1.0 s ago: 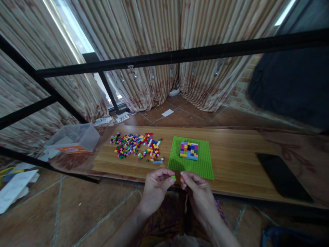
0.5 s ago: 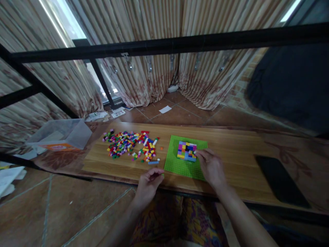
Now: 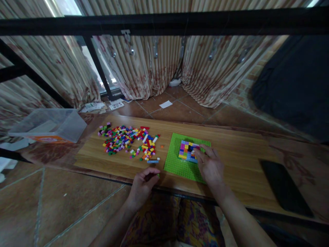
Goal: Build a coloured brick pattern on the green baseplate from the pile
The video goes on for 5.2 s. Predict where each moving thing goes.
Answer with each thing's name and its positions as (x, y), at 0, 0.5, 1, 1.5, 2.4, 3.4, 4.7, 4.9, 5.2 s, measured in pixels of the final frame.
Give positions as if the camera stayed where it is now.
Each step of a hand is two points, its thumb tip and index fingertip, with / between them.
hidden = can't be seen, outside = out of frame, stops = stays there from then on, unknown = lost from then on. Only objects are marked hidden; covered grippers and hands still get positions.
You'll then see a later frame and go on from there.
small white brick: (193, 153) (193, 154) (193, 154) (193, 153) (192, 153) (193, 153) (193, 154) (193, 155) (192, 160)
small lime green brick: (158, 174) hidden hidden hidden hidden hidden (161, 176) (165, 168) hidden
left hand: (160, 177)/(160, 173) (160, 178)/(160, 174) (160, 178)/(161, 175) (161, 178)/(161, 175) (161, 178)/(162, 176) (160, 178)/(162, 175) (161, 177)/(162, 174) (165, 170)/(166, 166) (166, 165)/(168, 162)
right hand: (197, 154)/(192, 151) (195, 154)/(194, 149) (196, 152)/(198, 148) (195, 150)/(199, 146) (195, 149)/(199, 145) (194, 157)/(192, 150) (194, 158)/(191, 152) (195, 160)/(192, 154) (195, 165)/(192, 159)

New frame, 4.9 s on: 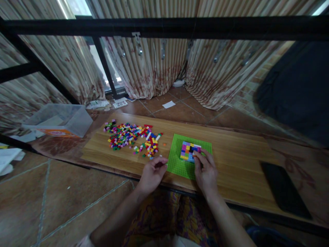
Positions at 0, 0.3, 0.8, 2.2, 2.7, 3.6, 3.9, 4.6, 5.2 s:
small lime green brick: (167, 165) hidden hidden hidden (184, 165) (186, 155) stops
left hand: (167, 166)/(168, 163) (168, 162)/(170, 159) (171, 166)/(176, 164) (171, 165)/(175, 164) (184, 165)/(184, 163) (176, 162)/(180, 157) (177, 163)/(181, 157) (179, 163)/(185, 156) (180, 168)/(188, 155)
right hand: (196, 158)/(193, 153) (196, 163)/(193, 158) (200, 168)/(201, 159) (197, 169)/(199, 158) (190, 172)/(189, 166) (189, 157)/(187, 156) (189, 156)/(187, 155) (188, 155)/(186, 155) (203, 164)/(201, 161)

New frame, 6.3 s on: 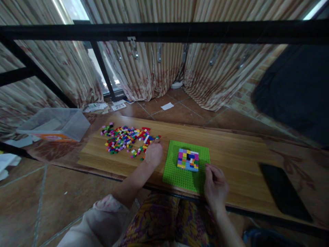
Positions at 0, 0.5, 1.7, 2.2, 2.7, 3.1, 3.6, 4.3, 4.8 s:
small orange brick: hidden (187, 171) (196, 161) (198, 162) (195, 159) (195, 159) (196, 162) stops
small white brick: (159, 159) (159, 159) (159, 159) (159, 159) (159, 159) (159, 159) (168, 165) (186, 177) (202, 174)
left hand: (160, 148)/(162, 149) (186, 172)/(189, 173) (138, 162)/(140, 161) (138, 161)/(140, 159) (139, 161)/(141, 160) (159, 161)/(160, 158) (165, 159)/(169, 159) (188, 179)/(185, 173) (187, 165)/(189, 154)
right hand: (208, 168)/(205, 166) (197, 174)/(194, 169) (197, 160)/(197, 160) (201, 162)/(200, 161) (197, 158)/(199, 157) (196, 157)/(197, 157) (205, 165)/(203, 163) (187, 183)/(180, 176) (201, 177)/(197, 174)

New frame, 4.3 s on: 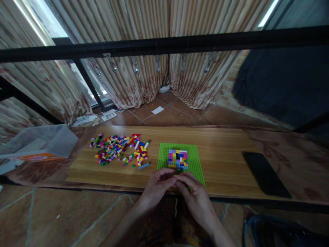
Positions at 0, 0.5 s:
small white brick: (176, 176) (190, 171)
left hand: (178, 179)/(176, 173) (177, 165)/(178, 154)
right hand: (177, 183)/(171, 177) (190, 174)/(188, 172)

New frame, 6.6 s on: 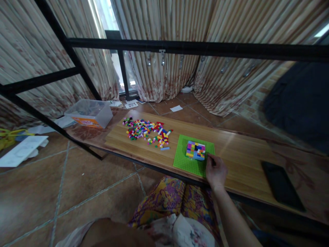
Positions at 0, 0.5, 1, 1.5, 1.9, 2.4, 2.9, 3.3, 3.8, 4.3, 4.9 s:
long light blue brick: (164, 149) (164, 149) (165, 150) (184, 155) (195, 160) (210, 161) (210, 158) (202, 154) stops
right hand: (209, 158)/(206, 156) (209, 158)/(206, 156) (207, 158)/(205, 157) (211, 159)/(208, 157) (199, 162)/(195, 157) (215, 164)/(211, 162) (214, 161)/(212, 161) (207, 155)/(204, 155) (205, 153)/(203, 151) (207, 150)/(207, 151) (205, 150)/(205, 151)

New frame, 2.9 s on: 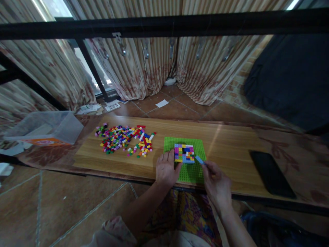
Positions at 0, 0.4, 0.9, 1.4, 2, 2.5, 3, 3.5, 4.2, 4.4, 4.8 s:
long light blue brick: (199, 161) (190, 158) (189, 155) (188, 155) (188, 155) (188, 156) (188, 156) (185, 151) stops
left hand: (181, 162)/(174, 150) (180, 162)/(175, 150) (180, 167)/(182, 154) (179, 167)/(181, 153) (179, 167)/(184, 154) (179, 166)/(183, 154) (179, 166)/(182, 153) (178, 166)/(177, 150) (171, 158)/(171, 142) (144, 143)/(144, 135) (139, 137)/(140, 137)
right hand: (203, 165)/(202, 164) (195, 160)/(193, 158) (193, 156)/(191, 154) (194, 153)/(195, 152) (192, 153)/(193, 152) (191, 152)/(193, 152) (196, 152)/(194, 154) (200, 152)/(196, 155) (196, 151)/(195, 154) (193, 149)/(191, 153) (192, 148)/(190, 152)

